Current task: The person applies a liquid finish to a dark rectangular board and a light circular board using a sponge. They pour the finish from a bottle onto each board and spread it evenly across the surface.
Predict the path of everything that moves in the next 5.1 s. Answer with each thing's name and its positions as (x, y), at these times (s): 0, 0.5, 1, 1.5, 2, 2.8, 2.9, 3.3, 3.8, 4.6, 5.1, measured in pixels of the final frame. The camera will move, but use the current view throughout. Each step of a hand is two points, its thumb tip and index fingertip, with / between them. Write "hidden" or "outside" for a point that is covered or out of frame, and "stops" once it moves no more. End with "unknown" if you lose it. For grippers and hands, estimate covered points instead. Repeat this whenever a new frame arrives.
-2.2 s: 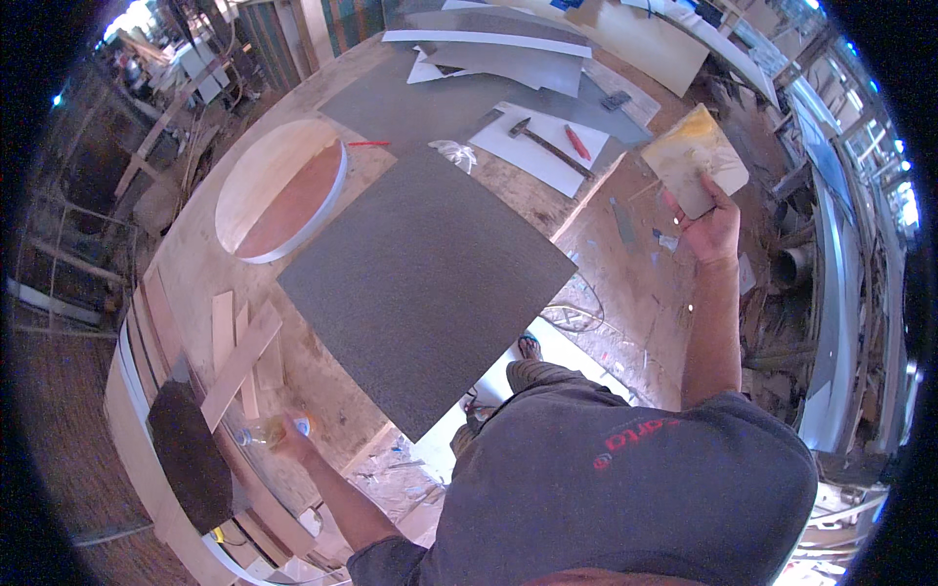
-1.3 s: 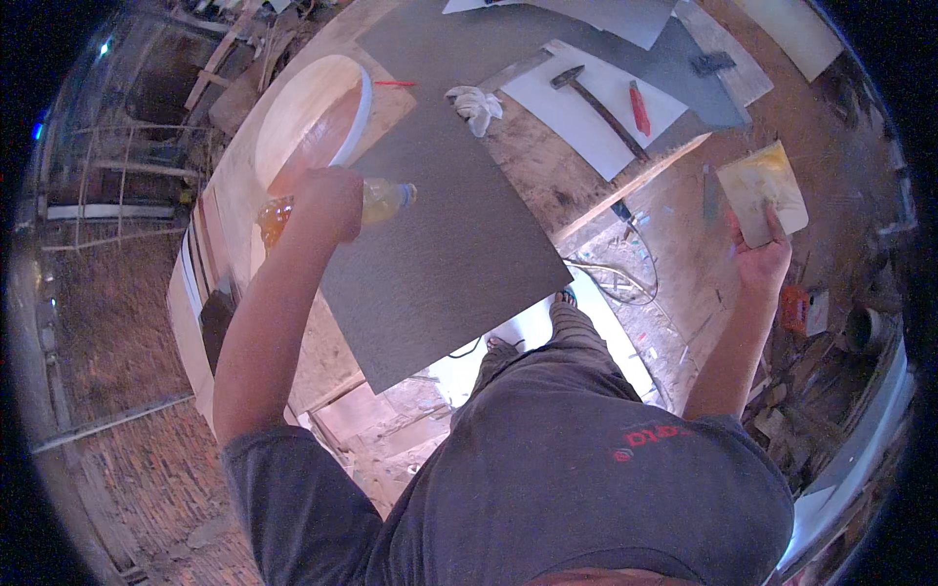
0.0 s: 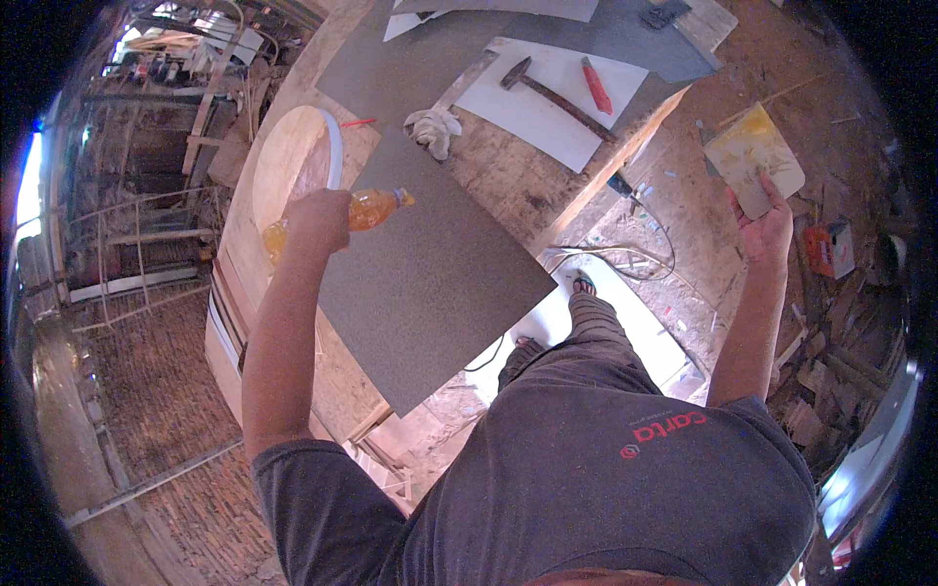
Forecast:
plastic bottle of amber liquid: (337, 220) (331, 241) (306, 333) (327, 333) (293, 371) (314, 387) stops
flat yellow-stained spreader: (753, 160) (746, 169) (550, 216) (368, 318) (402, 284) (390, 271) (389, 270) (399, 246) (351, 312) (382, 269) (440, 330)
left hand: (334, 238)/(337, 212) (336, 256)/(335, 233) (314, 339)/(313, 321) (350, 347)/(342, 328) (322, 359)/(311, 350) (339, 376)/(320, 376) (339, 381)/(319, 387) (394, 364)/(396, 359) (405, 358)/(407, 351) (418, 374)/(424, 373) (410, 371)/(413, 365)
right hand: (763, 175)/(759, 165) (755, 184)/(751, 171) (550, 248)/(557, 218) (400, 329)/(368, 314) (424, 295)/(407, 282) (410, 278)/(399, 264) (410, 276)/(399, 263) (412, 255)/(411, 240) (359, 323)/(365, 315) (401, 267)/(388, 260) (463, 328)/(451, 323)

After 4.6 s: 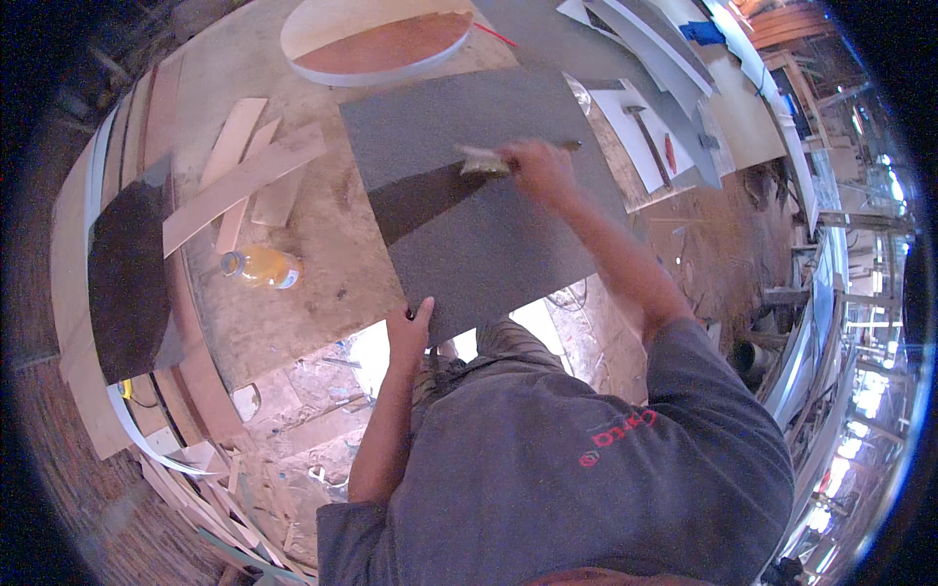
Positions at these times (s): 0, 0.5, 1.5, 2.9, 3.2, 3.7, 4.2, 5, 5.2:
flat yellow-stained spreader: (484, 158) (510, 252) (470, 156) (383, 252) (449, 230) (509, 335) (515, 167) (543, 286) (555, 260)
left hand: (432, 299)/(426, 304) (426, 293)/(422, 288) (418, 297)/(416, 313) (425, 311)/(423, 319) (431, 317)/(429, 322) (427, 314)/(428, 316) (414, 295)/(410, 290) (416, 286)/(409, 283) (417, 284)/(409, 282)
right hand: (518, 168)/(500, 154) (548, 258)/(527, 249) (495, 165)/(483, 158) (416, 255)/(411, 244) (490, 229)/(468, 217) (534, 319)/(522, 318) (542, 172)/(527, 162) (576, 283)/(559, 282) (588, 258)/(581, 252)

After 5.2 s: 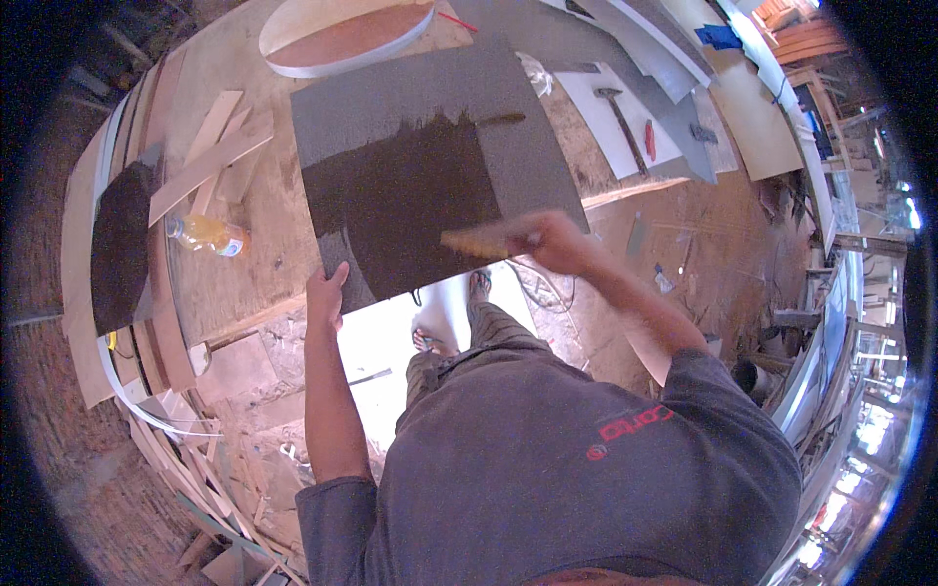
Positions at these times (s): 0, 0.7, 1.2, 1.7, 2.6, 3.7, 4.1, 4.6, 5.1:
flat yellow-stained spreader: (476, 242) (462, 123) (509, 280) (488, 133) (557, 125) (566, 162) (490, 133) (563, 131) (497, 116)
left hand: (345, 264)/(343, 262) (338, 275)/(337, 273) (343, 265)/(341, 262) (332, 269)/(324, 281) (322, 283)/(316, 292) stops
right hand: (514, 240)/(509, 234) (495, 127)/(476, 123) (538, 274)/(528, 270) (526, 131)/(506, 124) (578, 114)/(563, 125) (579, 134)/(567, 140) (519, 116)/(499, 119) (574, 114)/(557, 124) (527, 117)/(511, 113)

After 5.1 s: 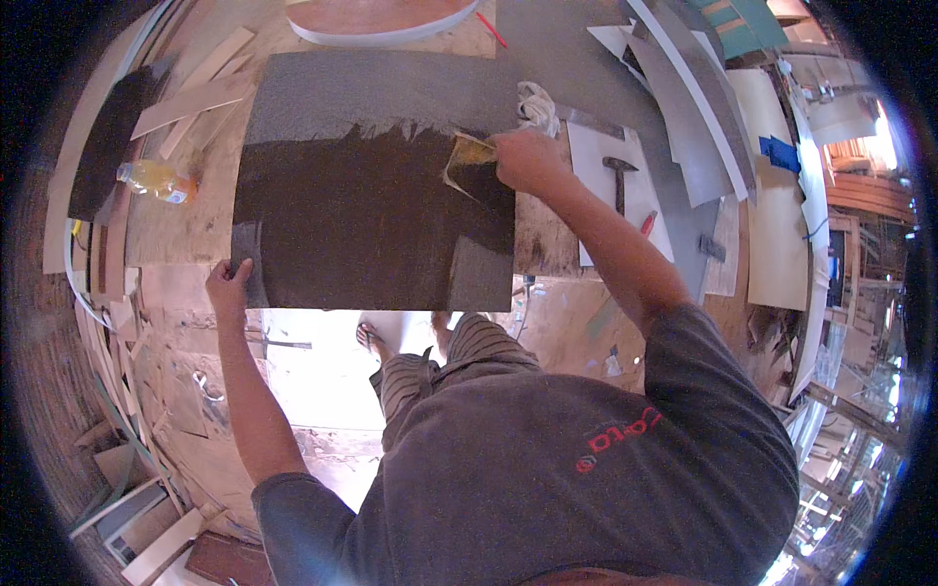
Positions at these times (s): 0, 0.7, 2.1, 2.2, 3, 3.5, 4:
flat yellow-stained spreader: (472, 149) (572, 267) (424, 205) (415, 199) (396, 189) (372, 297) (384, 157)
left hand: (247, 262)/(240, 266) (252, 261)/(247, 269) (256, 263)/(246, 276) (253, 262)/(244, 275) (260, 262)/(260, 254) (266, 258)/(264, 251) (266, 263)/(268, 255)
right hand: (504, 162)/(491, 151) (596, 253)/(588, 248) (452, 242)/(451, 225) (442, 234)/(441, 215) (431, 215)/(419, 204) (408, 311)/(399, 299) (416, 163)/(413, 155)

